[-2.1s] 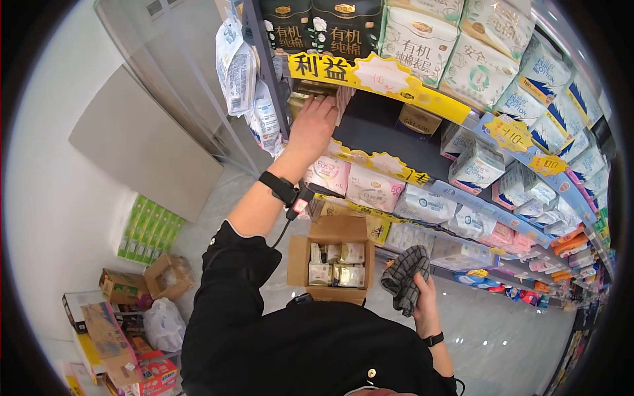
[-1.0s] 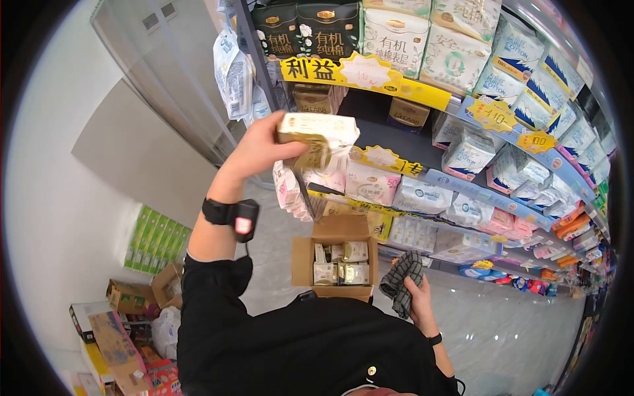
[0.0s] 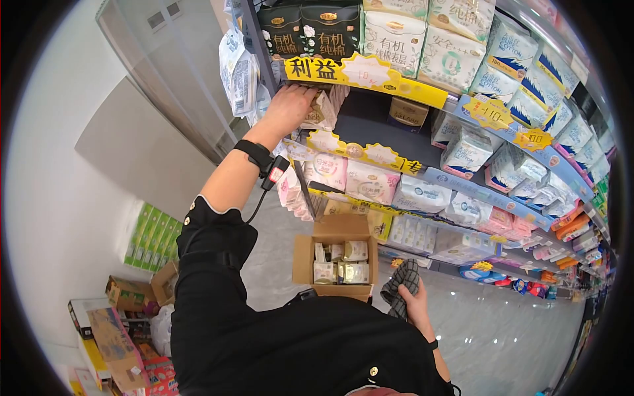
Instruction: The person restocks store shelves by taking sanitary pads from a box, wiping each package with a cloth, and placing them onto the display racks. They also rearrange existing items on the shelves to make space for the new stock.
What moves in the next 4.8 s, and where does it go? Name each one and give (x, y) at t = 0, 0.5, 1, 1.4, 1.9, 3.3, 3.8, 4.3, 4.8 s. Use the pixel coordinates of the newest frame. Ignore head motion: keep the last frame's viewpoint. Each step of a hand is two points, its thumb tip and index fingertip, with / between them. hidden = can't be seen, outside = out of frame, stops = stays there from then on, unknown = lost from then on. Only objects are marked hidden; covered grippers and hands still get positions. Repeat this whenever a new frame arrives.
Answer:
gray checked cloth: (400, 286) (397, 282) (395, 279) (395, 279) (395, 280) (400, 307) (393, 338) (407, 298) (378, 246)
gold and white sanitary pad pack: (324, 272) (324, 272) (324, 272) (324, 272) (324, 272) (324, 272) (326, 271) (336, 263) (358, 245)
left hand: (310, 110)/(315, 92) (316, 101)/(322, 89) (311, 129)/(317, 127) (310, 135)/(319, 128) (321, 115)/(321, 98) (316, 263)/(316, 261) (326, 266)/(327, 260) (335, 259)/(332, 261) (356, 224)/(374, 228)
right hand: (400, 286)/(404, 272) (394, 283)/(400, 271) (393, 281)/(398, 269) (394, 281)/(399, 270) (392, 282)/(397, 271) (396, 300)/(402, 298) (390, 333)/(397, 332) (404, 296)/(411, 290) (369, 254)/(383, 231)

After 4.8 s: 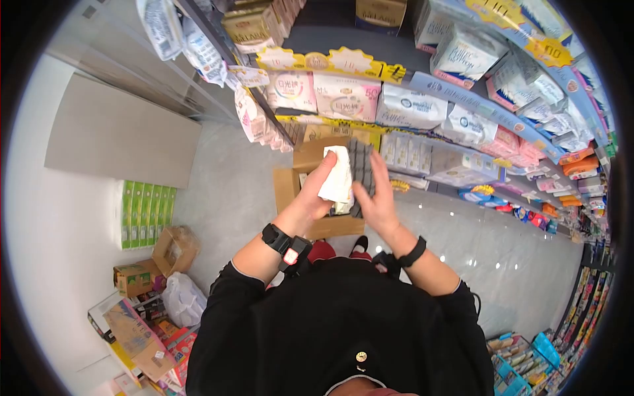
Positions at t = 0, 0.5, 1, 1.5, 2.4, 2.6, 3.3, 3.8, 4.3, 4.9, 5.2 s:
gray checked cloth: (362, 174) (369, 183) (372, 200) (364, 195) (393, 194) (382, 184) (388, 216) (385, 179) (348, 166) (404, 169) (400, 166)
gold and white sanitary pad pack: (336, 176) (342, 195) (347, 165) (347, 200) (346, 155) (356, 185) (400, 148) (362, 126) (345, 112) (360, 176) (366, 192)
left hand: (330, 150)/(354, 152) (343, 160)/(373, 159) (351, 191)/(349, 146) (367, 222)/(360, 162) (360, 196)/(350, 142) (374, 209)/(376, 154) (386, 197)/(361, 124) (371, 170)/(378, 143) (334, 146)/(364, 137) (358, 204)/(363, 138) (358, 210)/(367, 156)
right hand: (352, 185)/(366, 154) (361, 204)/(376, 165) (364, 213)/(386, 168) (360, 213)/(363, 166) (387, 202)/(403, 165) (376, 210)/(399, 163) (411, 172)/(393, 156) (369, 211)/(396, 157) (336, 205)/(349, 162) (397, 180)/(403, 126) (399, 156)/(389, 136)

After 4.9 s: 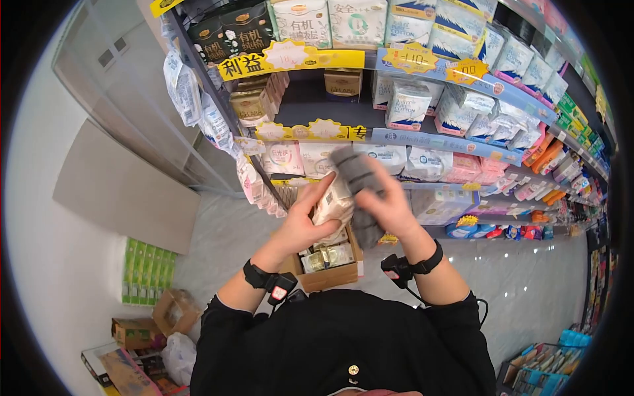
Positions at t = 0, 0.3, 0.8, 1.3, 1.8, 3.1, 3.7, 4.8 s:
gray checked cloth: (361, 190) (363, 194) (357, 228) (348, 224) (350, 204) (375, 202) (342, 196) (387, 185)
gold and white sanitary pad pack: (334, 203) (340, 216) (346, 189) (329, 190) (310, 183) (331, 192) (317, 189) (315, 142)
left hand: (335, 224)/(333, 178) (337, 231)/(338, 191) (348, 216)/(330, 164) (325, 193)/(329, 173) (304, 179)/(312, 170) (319, 184)/(326, 178) (317, 206)/(305, 160) (291, 129)/(318, 127)
right hand: (355, 196)/(356, 163) (360, 186)/(353, 176) (358, 187)/(339, 187) (347, 183)/(336, 186) (349, 193)/(349, 187) (371, 197)/(375, 179) (337, 191)/(339, 178) (387, 187)/(386, 167)

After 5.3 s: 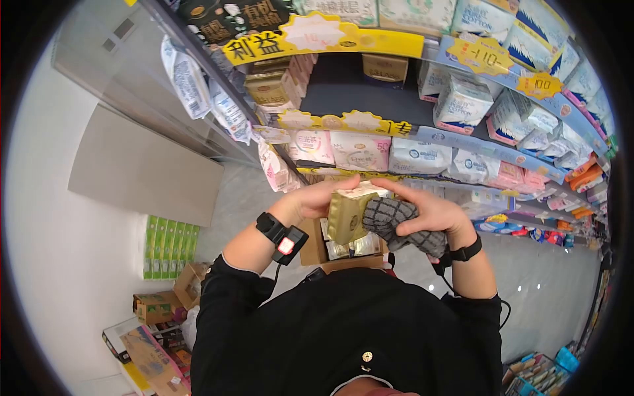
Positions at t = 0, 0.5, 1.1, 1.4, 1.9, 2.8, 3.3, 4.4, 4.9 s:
gray checked cloth: (399, 224) (377, 204) (395, 217) (439, 234) (464, 250) (466, 260) (455, 259) (427, 319) (436, 288)
gold and white sanitary pad pack: (354, 211) (357, 148) (325, 91) (332, 67) (334, 63) (340, 57) hidden hidden hidden
left hand: (355, 172)/(369, 188) (360, 167)/(340, 141) (343, 100)/(290, 69) (347, 61)/(320, 36) (343, 45)/(333, 28) (334, 45)/(330, 34) (326, 126)/(329, 118) (364, 241)/(359, 246) (361, 249)/(362, 241)
right hand: (401, 236)/(380, 175) (370, 214)/(396, 153) (387, 233)/(397, 188) (433, 238)/(445, 209) (463, 250)/(474, 233) (464, 262)/(476, 242) (454, 259)/(466, 239) (423, 317)/(436, 305) (437, 286)/(440, 276)

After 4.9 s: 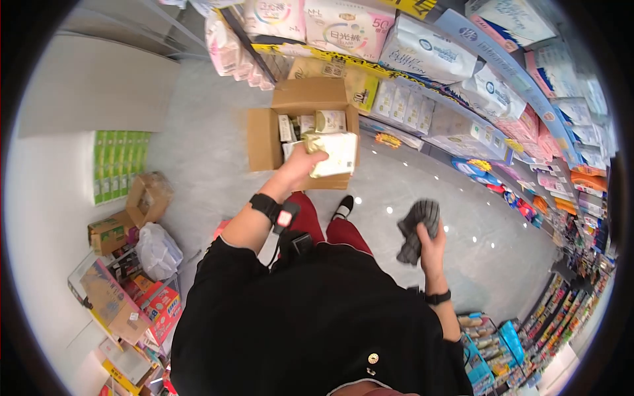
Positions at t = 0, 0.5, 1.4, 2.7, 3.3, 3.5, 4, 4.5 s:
gray checked cloth: (417, 228) (329, 233) (206, 259) (293, 249) (293, 187) (184, 249) (214, 192) (234, 224)
gold and navy sanitary pad pack: (331, 154) (357, 198) (220, 251) (216, 281) (167, 307) (187, 260) (205, 226) (182, 271)
left hand: (327, 157)/(329, 147) (309, 182)/(343, 182) (241, 269)/(245, 213) (247, 272)/(170, 229) (162, 313)/(199, 246) (164, 233)/(211, 194) (175, 192)/(229, 173) (175, 276)/(206, 218)
right hand: (419, 225)/(424, 212) (332, 260)/(318, 240) (219, 260)/(179, 238) (292, 255)/(281, 203) (270, 193)/(269, 165) (198, 267)/(155, 215) (214, 210)/(184, 164) (221, 234)/(213, 188)

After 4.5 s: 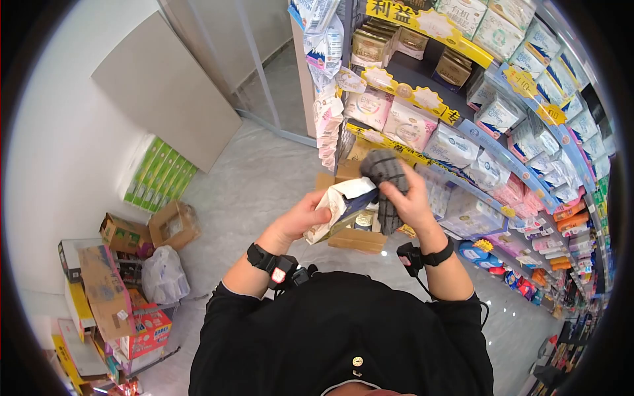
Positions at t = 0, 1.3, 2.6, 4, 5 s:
gray checked cloth: (386, 185) (369, 193) (396, 200) (365, 198) (473, 220)
gold and navy sanitary pad pack: (340, 208) (342, 172) (367, 195) (341, 173) (424, 63)
left hand: (329, 213)/(348, 194) (336, 158)/(365, 164) (347, 167)/(370, 181) (329, 176)/(325, 167) (431, 58)/(416, 49)
right hand: (379, 188)/(380, 167) (370, 217)/(357, 204) (387, 190)/(390, 179) (350, 196)/(372, 172) (472, 219)/(480, 210)

